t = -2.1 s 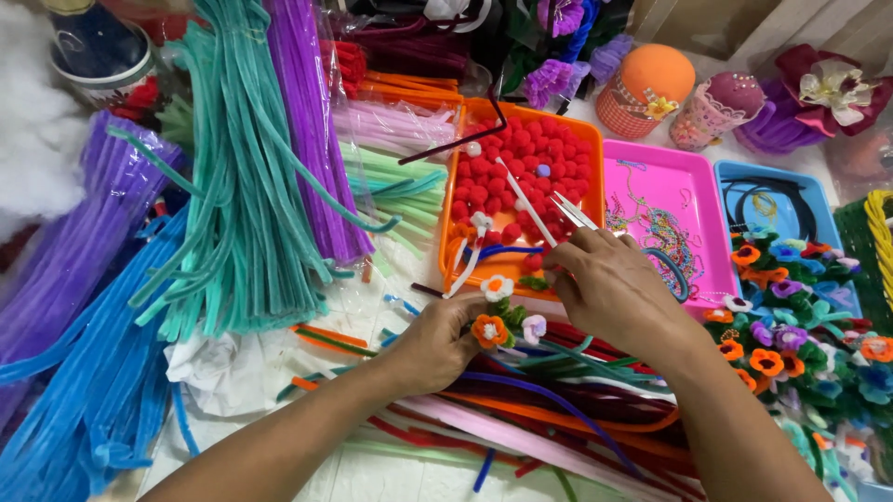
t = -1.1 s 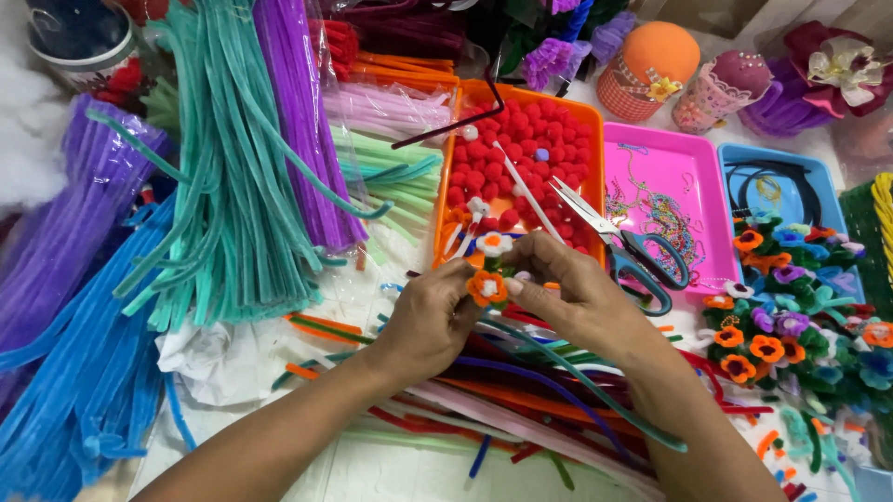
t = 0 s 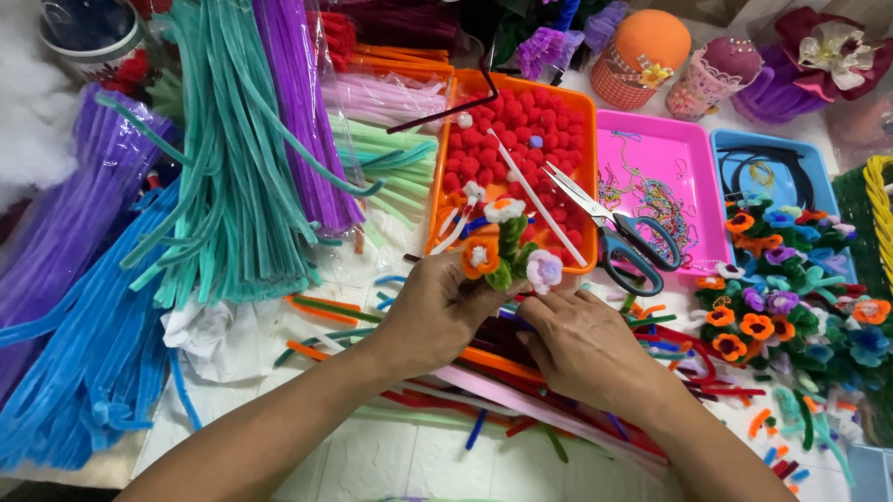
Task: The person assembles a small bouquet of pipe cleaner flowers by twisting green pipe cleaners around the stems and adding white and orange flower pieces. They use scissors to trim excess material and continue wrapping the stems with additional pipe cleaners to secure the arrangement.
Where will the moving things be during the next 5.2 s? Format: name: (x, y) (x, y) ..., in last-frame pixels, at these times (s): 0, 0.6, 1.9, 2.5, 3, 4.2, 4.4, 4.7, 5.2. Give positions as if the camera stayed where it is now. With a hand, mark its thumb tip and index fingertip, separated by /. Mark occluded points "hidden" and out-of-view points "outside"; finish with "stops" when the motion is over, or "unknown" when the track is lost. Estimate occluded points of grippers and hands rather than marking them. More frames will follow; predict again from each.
small pipe cleaner flower bouquet: (507, 254) (495, 246) (500, 235) (501, 235) (500, 236) (490, 222) (489, 222) (491, 214) (530, 192)
light pink pipe cleaner: hidden hidden hidden hidden hidden (618, 328) (604, 338) (621, 324) (626, 216)
pile of mixed-color pipe cleaners: (513, 363) (518, 352) (513, 358) (514, 358) (513, 359) (520, 370) (520, 369) (534, 370) (534, 370)
left hand: (524, 283)/(524, 290) (516, 277)/(487, 299) (524, 263)/(518, 286) (524, 264)/(522, 285) (523, 265)/(519, 288) (514, 254)/(520, 253) (511, 254)/(519, 258) (512, 246)/(519, 251) (553, 235)/(548, 204)
right hand: (522, 336)/(534, 327) (511, 401)/(522, 391) (546, 331)/(541, 329) (543, 337)/(541, 340) (547, 347)/(543, 346) (585, 326)/(565, 311) (559, 335)/(541, 316) (593, 345)/(581, 313) (637, 229)/(635, 228)

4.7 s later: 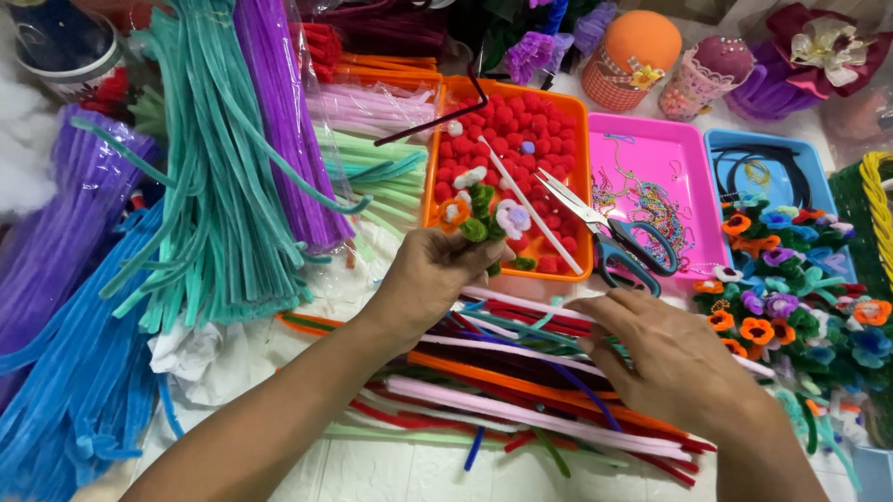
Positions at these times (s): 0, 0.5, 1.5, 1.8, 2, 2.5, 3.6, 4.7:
small pipe cleaner flower bouquet: (480, 215) (517, 191) (543, 199) (539, 194) (537, 193) (535, 197) (501, 171) (517, 173)
light pink pipe cleaner: (614, 321) (615, 213) (555, 218) (553, 217) (553, 217) (553, 217) (588, 203) (626, 228)
left hand: (501, 246)/(510, 251) (542, 234)/(536, 203) (544, 229)/(539, 208) (540, 228)/(537, 208) (536, 224)/(532, 207) (532, 222)/(532, 210) (494, 198)/(488, 188) (521, 198)/(509, 190)
right hand: (587, 343)/(574, 311) (627, 226)/(626, 224) (566, 234)/(570, 252) (566, 233)/(560, 247) (565, 234)/(556, 245) (559, 233)/(566, 245) (716, 280)/(590, 205) (567, 225)/(552, 218)

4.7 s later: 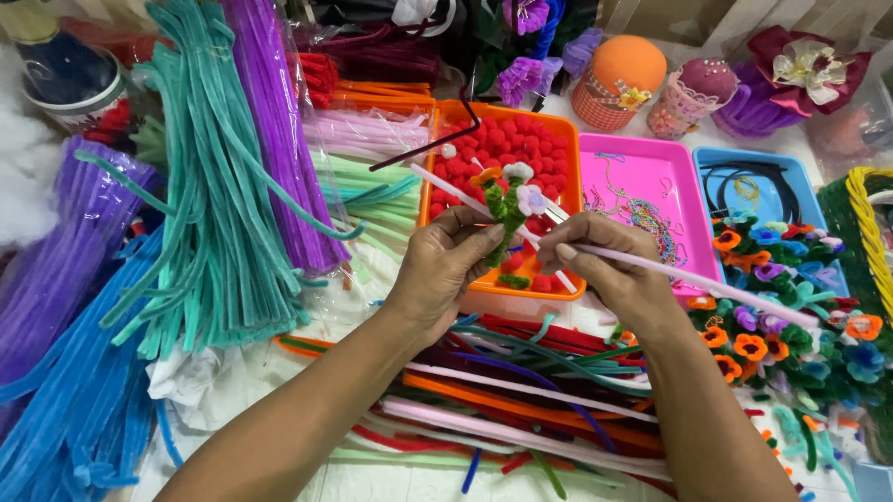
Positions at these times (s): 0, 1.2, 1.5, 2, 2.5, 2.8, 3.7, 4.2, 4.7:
small pipe cleaner flower bouquet: (507, 202) (522, 248) (523, 248) (522, 241) (531, 242) (530, 235) (513, 219) (509, 222) (518, 226)
light pink pipe cleaner: (614, 255) (541, 273) (504, 258) (677, 241) (704, 249) (704, 267) (706, 265) (669, 253) (659, 291)
left hand: (510, 227)/(499, 218) (521, 269)/(512, 273) (521, 271)/(510, 277) (542, 267)/(545, 259) (539, 282)/(534, 275) (527, 251)/(542, 258) (524, 243)/(526, 232) (526, 249)/(518, 237) (539, 257)/(531, 241)
right hand: (557, 252)/(542, 244) (538, 253)/(518, 254) (527, 262)/(515, 261) (564, 251)/(555, 259) (588, 249)/(577, 254) (584, 252)/(571, 258) (576, 254)/(571, 239) (543, 262)/(546, 248) (543, 258)/(542, 259)

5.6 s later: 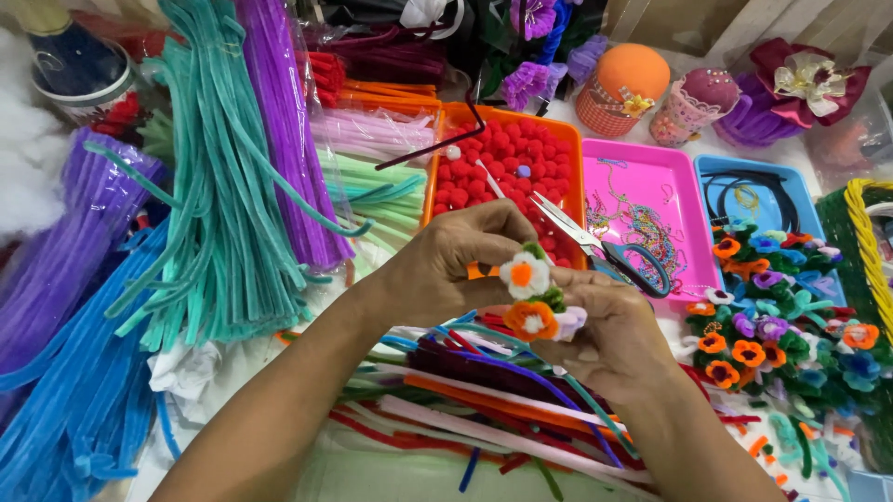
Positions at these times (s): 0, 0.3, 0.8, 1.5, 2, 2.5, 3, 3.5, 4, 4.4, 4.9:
small pipe cleaner flower bouquet: (537, 297) (550, 258) (540, 212) (531, 223) (540, 219) (525, 218) (527, 230) (522, 227) (531, 218) stops
light pink pipe cleaner: (580, 318) (554, 326) (553, 295) (562, 301) (574, 298) (621, 339) (628, 367) (461, 262) (420, 241) (434, 238) (448, 248)
left hand: (538, 288)/(547, 276) (541, 262)/(550, 233) (529, 257)/(527, 232) (527, 261)/(529, 265) (534, 259)/(545, 257) (532, 269)/(530, 252) (524, 267)/(532, 268) (520, 263)/(514, 258) (507, 239)/(504, 238) (516, 246)/(520, 236) (520, 245)/(519, 234)
right hand: (562, 300)/(534, 293) (559, 283)/(542, 263) (547, 256)/(537, 256) (548, 272)/(536, 270) (556, 267)/(542, 265) (536, 265)/(526, 266) (536, 282)/(528, 278) (543, 254)/(536, 251) (539, 251)/(535, 252) (537, 255)/(536, 259) (533, 252)/(534, 248)

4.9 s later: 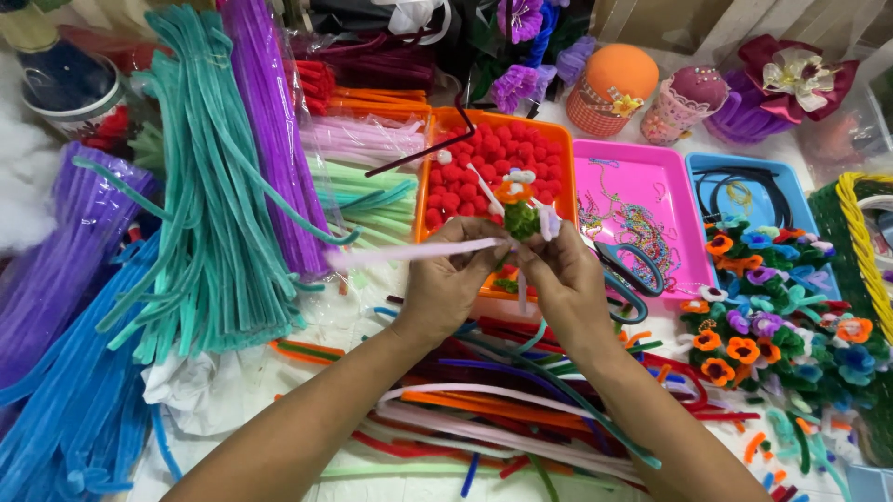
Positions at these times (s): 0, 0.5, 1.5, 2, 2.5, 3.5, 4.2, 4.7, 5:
small pipe cleaner flower bouquet: (522, 213) (518, 210) (518, 233) (529, 259) (493, 207) (545, 219) (541, 224) stops
light pink pipe cleaner: (440, 250) (639, 293) (659, 194) (557, 303) (591, 237) (527, 261) (519, 220) (515, 249) (518, 261)
left hand: (511, 245)/(509, 233) (515, 258)/(497, 236) (525, 259)/(523, 244) (518, 261)/(522, 251) (492, 236)/(503, 237) (531, 267)/(528, 249) (509, 255)/(527, 239) (503, 261)/(521, 250) (509, 256)/(517, 254)
right hand: (524, 251)/(526, 247) (517, 250)/(524, 243) (537, 256)/(524, 264) (537, 273)/(520, 275) (541, 264)/(531, 264) (542, 245)/(535, 251) (541, 255)/(526, 262) (535, 251)/(520, 260) (534, 253)/(527, 256)

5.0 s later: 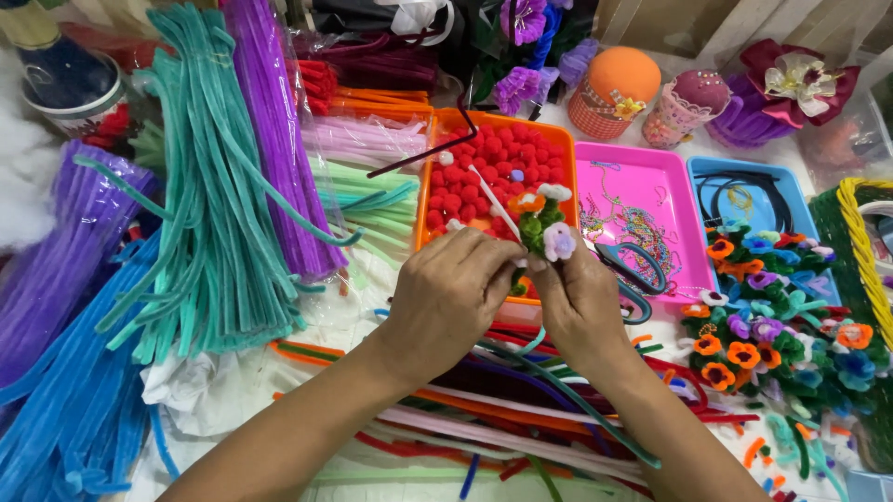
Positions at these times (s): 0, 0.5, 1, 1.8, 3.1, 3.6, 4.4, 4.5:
light pink pipe cleaner: (522, 262) (519, 272) (518, 277) (532, 282) (545, 284) (545, 282) (546, 269) (545, 270)
left hand: (513, 257)/(521, 255) (514, 257)/(521, 241) (517, 272)/(529, 251) (530, 280)/(537, 268) (528, 281)/(543, 272) (524, 278)/(531, 271) (529, 272)/(528, 270) (527, 270)/(526, 267)
right hand: (537, 254)/(530, 257) (531, 255)/(523, 258) (537, 270)/(518, 274) (538, 273)/(513, 272) (537, 286)/(523, 286) (535, 288)/(512, 272) (543, 270)/(529, 271) (547, 272)/(538, 273)

